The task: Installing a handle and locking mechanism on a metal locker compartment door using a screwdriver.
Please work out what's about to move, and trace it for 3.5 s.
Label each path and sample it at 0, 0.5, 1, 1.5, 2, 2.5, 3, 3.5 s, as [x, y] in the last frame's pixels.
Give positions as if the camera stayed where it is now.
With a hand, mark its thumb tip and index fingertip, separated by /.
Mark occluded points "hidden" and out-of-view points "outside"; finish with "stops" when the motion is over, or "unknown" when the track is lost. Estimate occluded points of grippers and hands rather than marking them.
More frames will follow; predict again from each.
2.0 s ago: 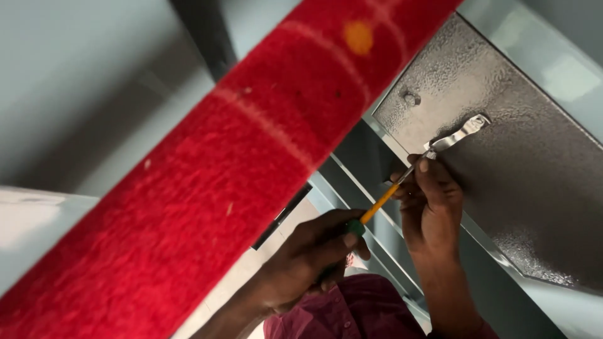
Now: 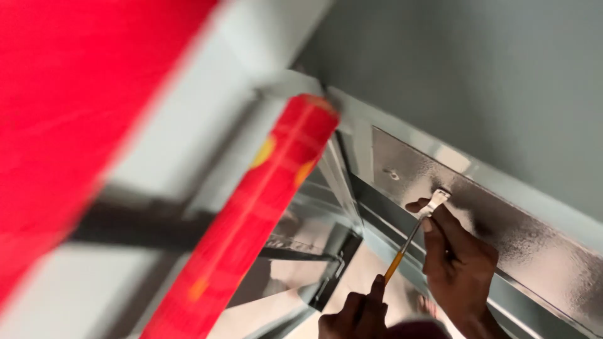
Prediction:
screwdriver with green handle and yellow shaft: [393, 267] [340, 308] outside outside outside outside outside outside
grey metal compartment door with handle: [490, 231] [490, 231] [490, 231] outside outside outside outside outside
left hand: [380, 304]/[376, 282] [331, 334]/[336, 304] [373, 334]/[379, 295] outside outside outside outside/[382, 335] outside
right hand: [432, 220]/[426, 198] [395, 317]/[391, 290] outside outside outside outside outside outside

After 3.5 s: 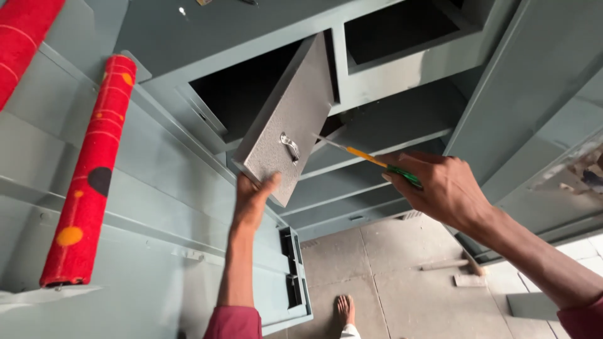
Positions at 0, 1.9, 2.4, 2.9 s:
screwdriver with green handle and yellow shaft: [367, 158] hidden hidden [390, 276]
grey metal compartment door with handle: [294, 118] [286, 88] [273, 86] [266, 107]
left hand: [279, 178]/[274, 157] [245, 114]/[244, 116] [241, 118]/[248, 118] [239, 129]/[247, 130]

